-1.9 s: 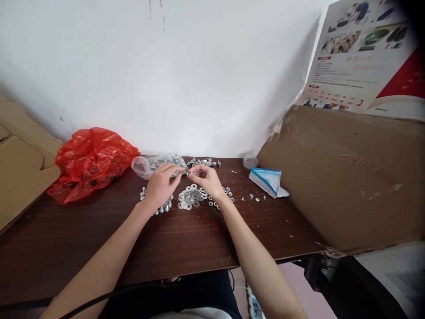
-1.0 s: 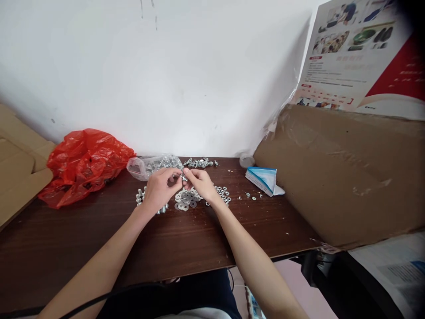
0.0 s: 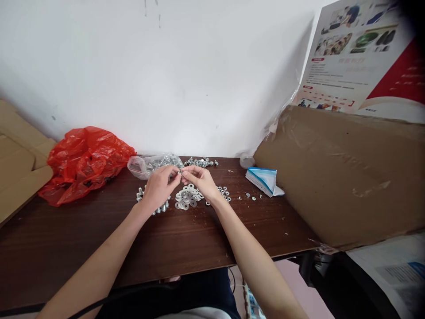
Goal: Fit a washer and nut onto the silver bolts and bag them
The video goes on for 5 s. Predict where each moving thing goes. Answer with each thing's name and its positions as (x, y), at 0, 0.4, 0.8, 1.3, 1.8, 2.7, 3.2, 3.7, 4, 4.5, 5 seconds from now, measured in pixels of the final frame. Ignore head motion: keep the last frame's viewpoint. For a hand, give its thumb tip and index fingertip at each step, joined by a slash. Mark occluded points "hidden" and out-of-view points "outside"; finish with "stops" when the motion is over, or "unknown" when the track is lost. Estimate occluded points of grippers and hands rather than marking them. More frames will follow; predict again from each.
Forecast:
right hand: (182, 173)/(182, 172) (185, 168)/(184, 172) (184, 174)/(186, 172) (186, 168)/(181, 174) (183, 174)/(183, 172) (184, 171)/(184, 170) (186, 172)/(189, 165) (184, 170)/(186, 168) (183, 171)/(184, 171) (183, 171)/(186, 167) (185, 168)/(187, 166)

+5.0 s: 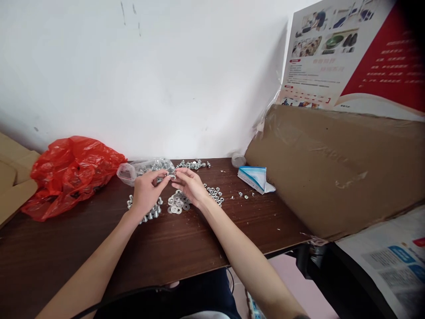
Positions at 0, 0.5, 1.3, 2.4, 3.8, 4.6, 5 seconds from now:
silver flat washer: hidden hidden (173, 177) (173, 178) hidden (186, 185) (198, 180)
left hand: (169, 177)/(169, 173) (169, 177)/(168, 172) (168, 176)/(168, 172) (168, 176)/(168, 171) (163, 179)/(166, 173) (158, 189)/(170, 185) (171, 188)/(168, 192)
right hand: (175, 173)/(177, 171) (173, 173)/(174, 178) (174, 174)/(172, 177) (175, 173)/(174, 178) (173, 206)/(173, 204) (188, 187)/(186, 188) (200, 180)/(197, 183)

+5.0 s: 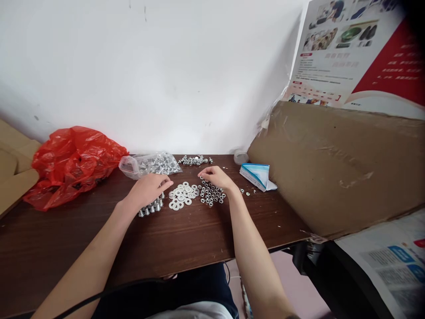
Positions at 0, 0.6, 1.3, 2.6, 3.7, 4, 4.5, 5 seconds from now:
silver flat washer: (200, 175) (197, 178) (183, 179) stops
silver bolt: hidden hidden hidden (181, 163) (175, 167) stops
left hand: (172, 182)/(170, 186) (175, 182)/(170, 187) (175, 182)/(171, 187) (173, 184)/(170, 187) (172, 172)/(173, 167) (175, 173)/(174, 169) (173, 173)/(173, 167) (171, 165)/(175, 183)
right hand: (201, 175)/(198, 178) (195, 175)/(193, 177) (203, 178)/(202, 180) (189, 171)/(180, 164) (176, 167)/(176, 165) (175, 168)/(176, 170) (177, 167)/(177, 168) (179, 165)/(179, 166)

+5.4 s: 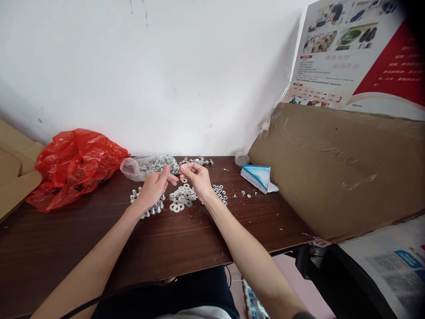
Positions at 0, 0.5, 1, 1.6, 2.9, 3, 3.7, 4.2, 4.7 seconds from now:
silver hex nut: (179, 169) (180, 169) (178, 170) (172, 169) (177, 172) (176, 173) (186, 170) (190, 168) (176, 178)
left hand: (169, 164)/(176, 182) (167, 162)/(175, 172) (176, 172)/(176, 166) (165, 166)/(161, 182) (176, 176)/(178, 171) (178, 178)/(179, 171) (177, 180)/(175, 176) (178, 189)/(185, 184) (163, 170)/(171, 166)
right hand: (180, 167)/(181, 168) (180, 167)/(181, 167) (178, 169)/(179, 169) (171, 173)/(172, 168) (175, 172)/(176, 172) (175, 172)/(176, 172) (186, 170)/(188, 168) (191, 166)/(193, 164) (176, 182)/(175, 179)

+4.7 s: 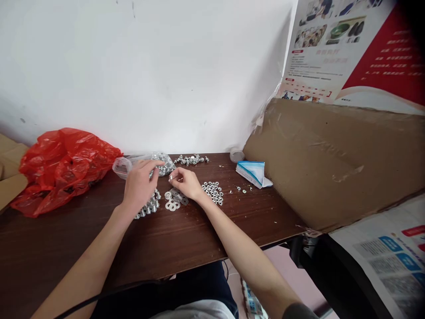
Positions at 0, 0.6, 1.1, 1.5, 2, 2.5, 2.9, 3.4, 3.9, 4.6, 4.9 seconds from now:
left hand: (157, 169)/(165, 165) (169, 179)/(170, 179) (170, 187)/(169, 193) (169, 188)/(167, 193) (170, 188)/(167, 194) (170, 188)/(168, 194) (171, 188)/(169, 193) (173, 195)/(171, 195) (167, 196)/(170, 194) (174, 206)/(175, 198) (176, 200)/(176, 200)
right hand: (171, 181)/(170, 179) (180, 177)/(174, 177) (191, 199)/(188, 196) (201, 196)/(197, 196) (217, 177)/(217, 179) (227, 179)/(228, 181) (217, 173)/(217, 178) (199, 186)/(197, 187) (181, 184)/(177, 179) (184, 183)/(175, 184) (183, 183)/(175, 186)

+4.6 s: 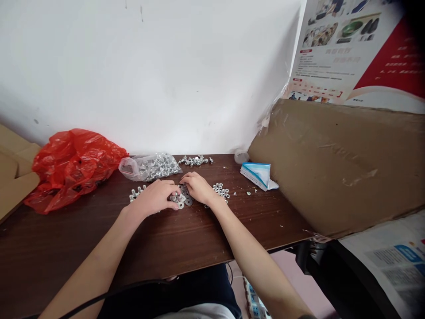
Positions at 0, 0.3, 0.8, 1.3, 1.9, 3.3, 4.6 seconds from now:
left hand: (179, 205)/(179, 198) (181, 200)/(181, 200) (168, 200)/(176, 199) (176, 195)/(178, 194) (176, 195)/(177, 194) (176, 194)/(178, 194) (175, 189)/(174, 191)
right hand: (188, 183)/(179, 183) (188, 183)/(179, 186) (197, 182)/(192, 184) (198, 184)/(191, 185) (200, 192)/(198, 189) (187, 193)/(186, 185) (177, 192)/(179, 188)

